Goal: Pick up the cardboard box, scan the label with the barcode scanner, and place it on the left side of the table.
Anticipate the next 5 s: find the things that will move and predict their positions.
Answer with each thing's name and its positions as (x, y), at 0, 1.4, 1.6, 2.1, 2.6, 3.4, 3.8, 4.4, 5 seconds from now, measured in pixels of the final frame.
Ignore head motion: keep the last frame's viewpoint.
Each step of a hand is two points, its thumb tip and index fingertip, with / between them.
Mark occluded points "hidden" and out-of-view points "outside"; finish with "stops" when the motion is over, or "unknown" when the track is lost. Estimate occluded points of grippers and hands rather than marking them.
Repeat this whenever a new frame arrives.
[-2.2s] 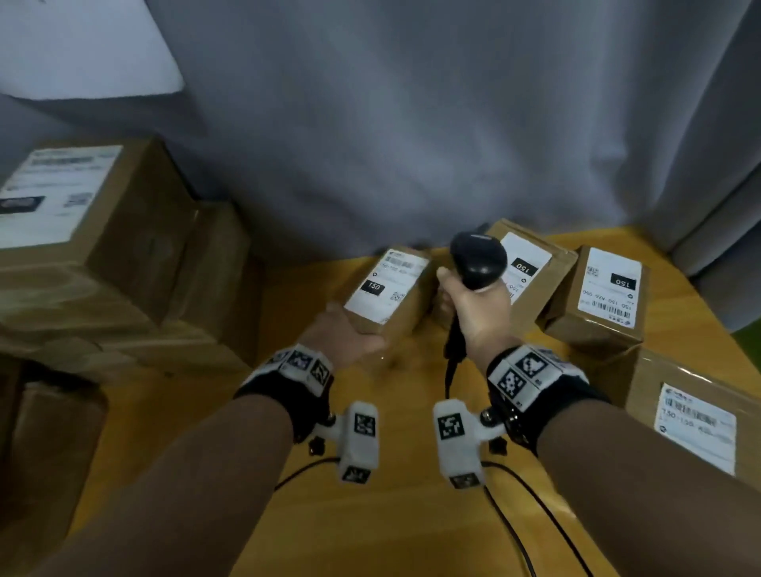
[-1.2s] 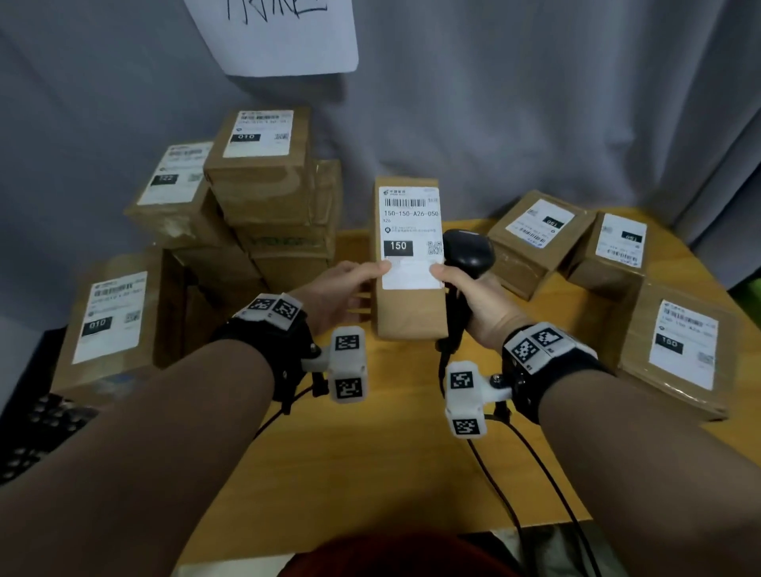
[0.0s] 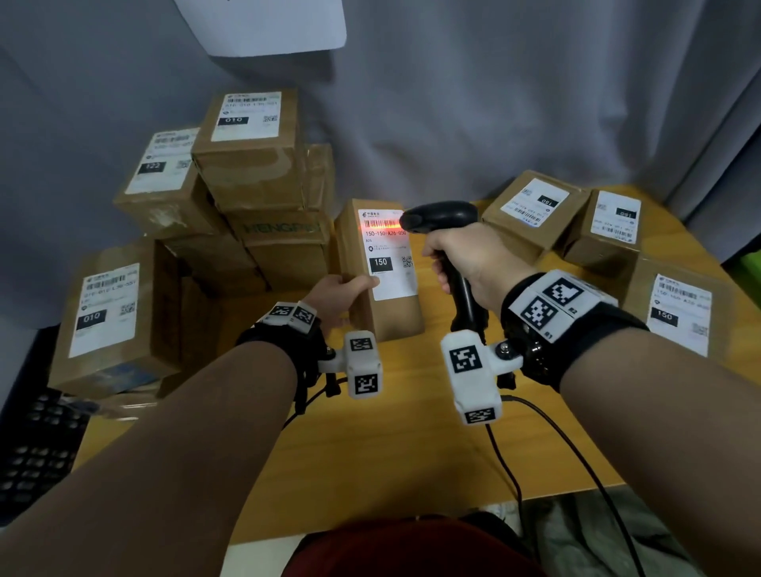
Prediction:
black barcode scanner: (451, 247) (420, 250) (390, 280) (359, 301) (422, 282) (599, 223) (550, 246) (499, 261) (506, 258)
narrow cardboard box labelled 150: (380, 268) (371, 286) (307, 320) (257, 332) (239, 319) stops
medium cardboard box labelled 150: (531, 214) (531, 214) (531, 214) (531, 214) (531, 214) (524, 225) (479, 247) (455, 290) (438, 295)
left hand: (381, 279)/(371, 283) (355, 282)/(352, 299) (294, 311)/(278, 320) (289, 344)/(265, 311) (334, 305)/(323, 282) (514, 207)/(474, 201) (489, 242)/(446, 239) (451, 289)/(400, 308) (423, 272)/(407, 299)
right hand: (424, 254)/(429, 256) (396, 255)/(399, 257) (366, 284)/(368, 288) (334, 309)/(338, 312) (400, 285)/(405, 287) (575, 220)/(581, 219) (528, 244)/(530, 243) (489, 278)/(483, 261) (482, 263)/(486, 260)

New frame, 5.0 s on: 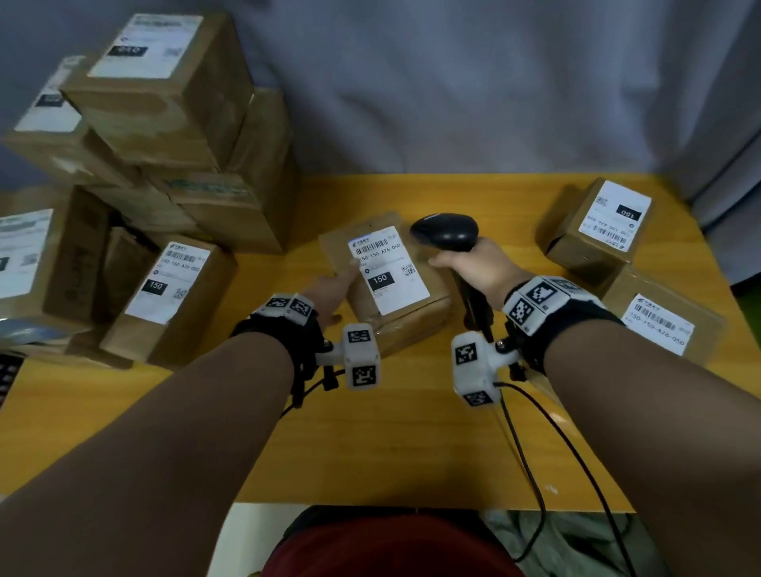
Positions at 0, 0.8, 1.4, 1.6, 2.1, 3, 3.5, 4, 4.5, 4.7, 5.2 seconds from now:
black barcode scanner: (457, 253) (428, 233) (405, 217) (409, 119) (392, 194) (391, 248) (269, 300) (464, 282) (700, 342) (664, 344) (498, 321)
medium cardboard box labelled 150: (388, 281) (348, 235) (328, 240) (332, 223) (317, 225) (297, 305) (190, 321) (217, 368) stops
large taped cardboard box labelled 150: (660, 321) (660, 321) (660, 321) (660, 321) (660, 321) (660, 321) (660, 321) (660, 321) (617, 350) (604, 342) (423, 319)
left hand: (362, 257)/(349, 282) (331, 231)/(319, 228) (323, 233)/(300, 232) (322, 217)/(297, 217) (316, 217)/(288, 218) (296, 272)/(291, 282) (206, 294)/(197, 285) (337, 268)/(336, 278) (543, 315)/(531, 316) (548, 333)/(512, 316) (407, 318)/(386, 318)
right hand: (426, 257)/(435, 253) (385, 237)/(399, 225) (368, 214)/(383, 215) (371, 122)/(376, 138) (363, 204)/(365, 211) (353, 249)/(368, 246) (234, 302)/(251, 297) (432, 278)/(439, 283) (663, 350)/(677, 347) (635, 357)/(658, 370) (466, 330)/(473, 324)

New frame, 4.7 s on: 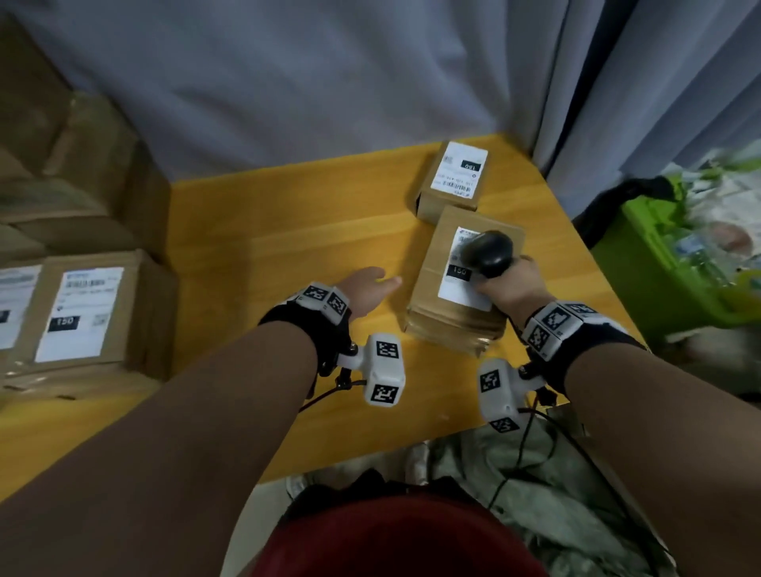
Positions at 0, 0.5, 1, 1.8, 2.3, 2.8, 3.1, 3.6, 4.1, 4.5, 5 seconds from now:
black barcode scanner: (493, 264) (359, 276) (288, 180) (150, 76) (163, 80) (162, 85) (189, 137) (63, 267) (94, 234) (386, 168) (531, 186)
large taped cardboard box labelled 150: (464, 278) (289, 292) (170, 211) (102, 129) (102, 134) (113, 141) (75, 198) outside outside outside outside
left hand: (403, 277)/(381, 272) (275, 291)/(265, 299) (177, 212)/(197, 239) (127, 152)/(108, 132) (127, 152)/(107, 138) (134, 158)/(109, 144) (120, 188)/(128, 197) outside outside (267, 182)/(264, 181) (479, 185)/(435, 159)
right hand: (478, 282)/(491, 287) (332, 290)/(339, 284) (262, 193)/(264, 185) (92, 72)/(120, 92) (136, 93)/(134, 100) (135, 101)/(135, 106) (142, 136)/(156, 140) (7, 288)/(36, 273) (52, 251)/(65, 252) (356, 171)/(360, 172) (505, 177)/(515, 172)

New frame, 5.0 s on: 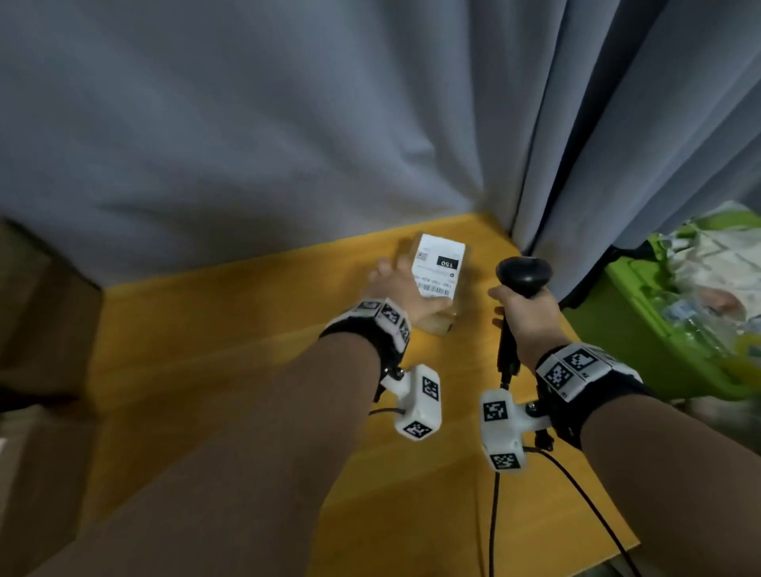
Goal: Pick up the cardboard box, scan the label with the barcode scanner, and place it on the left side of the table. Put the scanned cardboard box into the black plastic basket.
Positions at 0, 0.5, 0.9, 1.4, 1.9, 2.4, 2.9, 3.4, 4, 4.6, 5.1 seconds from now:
black barcode scanner: (518, 299) (494, 293) (284, 320) (98, 363) outside outside outside outside outside (231, 313) (339, 418)
small cardboard box labelled 150: (434, 276) (395, 294) (249, 364) (81, 283) outside outside outside outside outside (51, 344) (197, 408)
left hand: (459, 299)/(407, 261) (385, 349)/(364, 264) (159, 394)/(228, 303) outside/(19, 295) outside outside outside outside outside (20, 375)/(50, 367) (191, 426)/(186, 438)
right hand: (487, 287)/(498, 282) (453, 284)/(467, 284) (238, 361)/(245, 317) (43, 343)/(58, 327) outside outside outside outside outside (209, 304)/(227, 305) (335, 400)/(346, 412)

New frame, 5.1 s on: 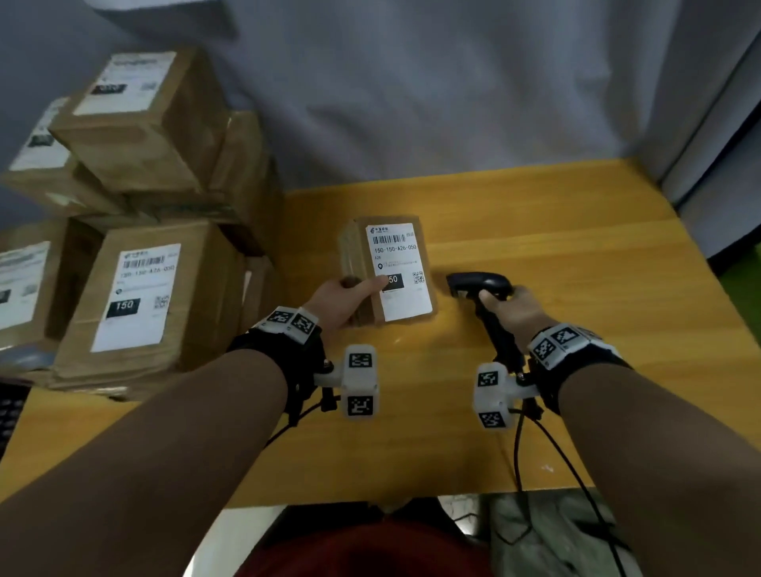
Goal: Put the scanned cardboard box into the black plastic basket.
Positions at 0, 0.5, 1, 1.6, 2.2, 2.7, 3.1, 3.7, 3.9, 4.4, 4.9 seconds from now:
black barcode scanner: (489, 306) (469, 318) stops
small cardboard box labelled 150: (389, 270) (384, 242) (9, 72) outside outside (50, 344) (102, 362) (84, 347) stops
left hand: (389, 279)/(378, 291) (368, 250)/(366, 261) outside outside outside outside/(22, 353) (62, 374)/(70, 372) (46, 357)/(54, 359) outside outside outside/(22, 288)
right hand: (485, 292)/(494, 304) (476, 269)/(501, 250) (74, 84)/(59, 103) outside outside (27, 353)/(74, 343) (85, 363)/(119, 360) (85, 352)/(94, 348) (45, 332)/(49, 331) outside (24, 281)/(75, 282)

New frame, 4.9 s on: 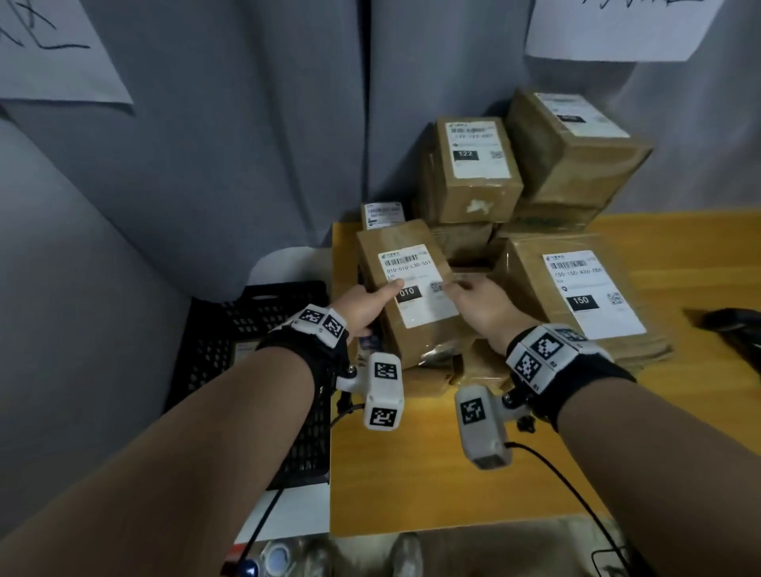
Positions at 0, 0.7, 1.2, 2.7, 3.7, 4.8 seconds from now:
large taped cardboard box labelled 150: (577, 300) (577, 300) (577, 300) (577, 300) (577, 300) (551, 294)
cardboard box labelled 010 with blue patch: (415, 292) (229, 301) (270, 358) (277, 357) hidden hidden
left hand: (403, 276)/(386, 287) (203, 301)/(210, 307) (217, 360)/(215, 360) (229, 377)/(228, 377) (369, 282)/(374, 284) (538, 325)/(499, 301)
right hand: (443, 278)/(450, 283) (233, 303)/(270, 289) (278, 353)/(302, 349) (288, 365)/(297, 358) (452, 256)/(443, 256) (605, 313)/(617, 315)

